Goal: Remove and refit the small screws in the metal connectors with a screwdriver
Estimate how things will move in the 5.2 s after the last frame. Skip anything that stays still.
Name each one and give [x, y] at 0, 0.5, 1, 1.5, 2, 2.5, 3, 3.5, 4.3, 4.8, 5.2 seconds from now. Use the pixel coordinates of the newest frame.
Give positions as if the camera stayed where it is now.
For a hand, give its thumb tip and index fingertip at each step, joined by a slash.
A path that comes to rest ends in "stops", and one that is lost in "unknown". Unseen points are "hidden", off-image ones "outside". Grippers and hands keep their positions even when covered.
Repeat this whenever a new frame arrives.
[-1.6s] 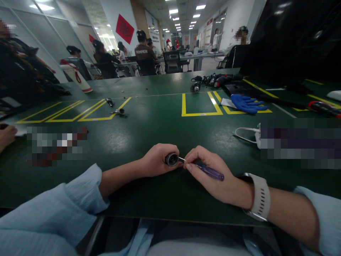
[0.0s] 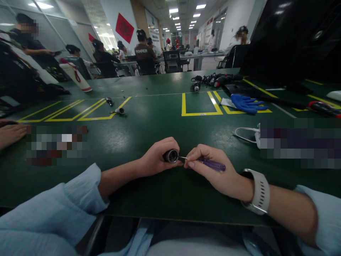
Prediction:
purple-handled screwdriver: [204, 162] [201, 162] [202, 154] [200, 155] [200, 161] [199, 162] [199, 161] [201, 159] [206, 145] [203, 143] [201, 146]
round metal connector: [172, 156] [171, 158] [170, 156] [170, 158] [167, 159] [168, 162] [168, 162] [167, 161] [166, 153] [129, 118] [125, 118]
left hand: [182, 163]/[177, 159] [178, 163]/[177, 162] [176, 163]/[176, 161] [178, 163]/[176, 162] [179, 166]/[173, 165] [180, 168]/[174, 167] [182, 169]/[173, 168] [182, 169]/[173, 166] [176, 152]/[171, 159] [135, 118]/[135, 120] [119, 117]/[116, 114]
right hand: [191, 163]/[191, 167] [189, 165]/[186, 168] [189, 159]/[190, 158] [188, 160]/[189, 159] [187, 167]/[188, 168] [186, 167]/[185, 169] [185, 167]/[185, 167] [186, 165]/[188, 164] [201, 145]/[202, 145] [200, 143]/[201, 143] [197, 145]/[198, 145]

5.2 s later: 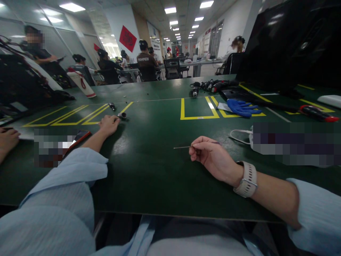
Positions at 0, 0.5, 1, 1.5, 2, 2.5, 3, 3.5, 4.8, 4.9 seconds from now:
purple-handled screwdriver: [197, 146] [198, 145] [198, 145] [196, 146] [197, 146] [202, 141] [205, 139] [207, 147] [204, 148] [208, 149]
round metal connector: [129, 121] [123, 122] [114, 123] [117, 122] [127, 128] [144, 136] [178, 153] [171, 142] [168, 134] [167, 135]
left hand: [122, 121]/[119, 118] [125, 118]/[119, 112] [182, 166]/[191, 153] [117, 114]/[117, 118] [125, 122]/[125, 124] [179, 148]/[177, 149] [184, 159]/[184, 146] [174, 155]/[185, 149] [175, 139]/[175, 127] [175, 140]/[175, 128]
right hand: [194, 146]/[195, 145] [193, 146]/[194, 146] [195, 145]/[196, 145] [193, 146]/[194, 146] [193, 145]/[194, 146] [197, 142]/[199, 141] [201, 138]/[203, 138] [196, 149]/[197, 150] stops

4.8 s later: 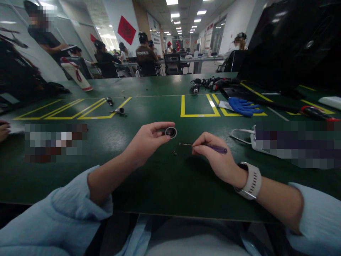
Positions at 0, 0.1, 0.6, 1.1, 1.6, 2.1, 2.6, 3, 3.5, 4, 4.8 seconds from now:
purple-handled screwdriver: [205, 147] [209, 149] [200, 159] [197, 162] [199, 151] [198, 152] [203, 149] [201, 150] [199, 152] [203, 149] [201, 149]
round metal connector: [170, 132] [169, 133] [173, 138] [172, 140] [167, 133] [168, 134] [169, 133] [173, 138] [172, 140] [167, 134] [168, 133]
left hand: [175, 137]/[175, 125] [175, 138]/[175, 126] [178, 142]/[179, 130] [177, 142]/[178, 134] [172, 135]/[172, 126] [172, 136]/[173, 127] [173, 136]/[173, 126] [176, 140]/[178, 131] [176, 138]/[179, 133] [171, 134]/[173, 128] [172, 136]/[174, 126]
right hand: [196, 147]/[195, 151] [198, 147]/[198, 150] [191, 156]/[187, 158] [189, 161]/[184, 162] [190, 153]/[190, 156] [190, 156]/[189, 158] [192, 149]/[192, 152] [190, 150]/[187, 151] [189, 152]/[185, 153] [191, 148]/[190, 150] [191, 153]/[193, 156]

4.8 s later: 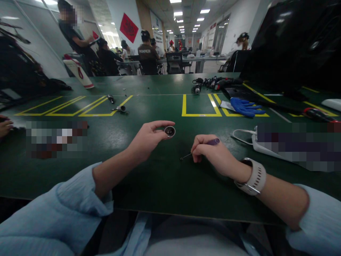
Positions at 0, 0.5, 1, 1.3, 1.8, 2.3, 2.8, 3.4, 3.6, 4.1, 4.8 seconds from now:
purple-handled screwdriver: [201, 149] [204, 147] [199, 150] [198, 151] [200, 149] [202, 148] [205, 148] [200, 158] [199, 160] [200, 161] [202, 161]
round metal connector: [169, 132] [171, 133] [172, 134] [173, 137] [178, 141] [177, 139] [178, 139] [177, 140] [176, 141] [177, 141] [172, 134]
left hand: [173, 135]/[175, 125] [173, 137]/[174, 127] [173, 139]/[176, 128] [175, 140]/[176, 130] [182, 144]/[180, 135] [179, 141]/[178, 132] [180, 142]/[177, 133] [178, 141]/[178, 135] [177, 142]/[180, 135] [179, 142]/[182, 135] [176, 138]/[175, 129]
right hand: [192, 152]/[194, 155] [194, 149]/[194, 150] [189, 152]/[189, 155] [189, 153]/[189, 157] [191, 151]/[191, 153] [192, 149]/[191, 151] [192, 145]/[191, 148] [189, 154]/[185, 157] [189, 157]/[185, 159] [189, 158]/[185, 159] [192, 159]/[189, 160]

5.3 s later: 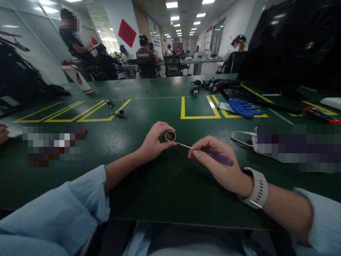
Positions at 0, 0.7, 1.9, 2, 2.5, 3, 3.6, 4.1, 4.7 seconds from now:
purple-handled screwdriver: [206, 152] [197, 160] [199, 150] [199, 153] [198, 150] [198, 150] [196, 152] [196, 152] [194, 163]
round metal connector: [170, 136] [172, 148] stops
left hand: [177, 144]/[175, 133] [180, 152]/[175, 151] [178, 149]/[174, 150] [178, 149]/[174, 150] [177, 149]/[173, 149] [177, 148]/[172, 149] [177, 150]/[173, 151] [177, 148]/[172, 149] [181, 148]/[173, 149]
right hand: [193, 153]/[192, 154] [188, 160]/[181, 161] [194, 146]/[185, 152] [191, 150]/[183, 156] [193, 146]/[184, 151] [194, 145]/[185, 150] [189, 149]/[180, 153] [189, 149]/[180, 154] [186, 160]/[181, 167]

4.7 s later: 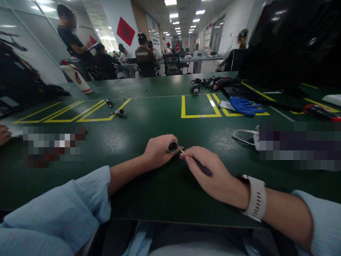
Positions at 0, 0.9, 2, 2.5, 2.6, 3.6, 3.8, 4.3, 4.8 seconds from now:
purple-handled screwdriver: [196, 162] [194, 163] [198, 163] [195, 166] [195, 166] [202, 152] [201, 155] [202, 154] [203, 152]
round metal connector: [173, 147] [171, 145] [172, 146] [175, 150] [175, 150] [174, 152] [174, 152] [175, 154] [175, 155]
left hand: [182, 148]/[173, 148] [181, 144]/[172, 146] [180, 147]/[174, 147] [178, 152]/[179, 149] [178, 152]/[178, 150] [178, 154]/[178, 154] [178, 155]/[178, 154] [178, 156]/[178, 156] [177, 158]/[179, 157]
right hand: [187, 160]/[182, 166] [186, 162]/[178, 162] [189, 162]/[182, 166] [187, 166]/[183, 170] [188, 163]/[184, 170] [194, 151]/[187, 159] [191, 154]/[184, 161] [192, 154]/[187, 163] [195, 152]/[189, 162]

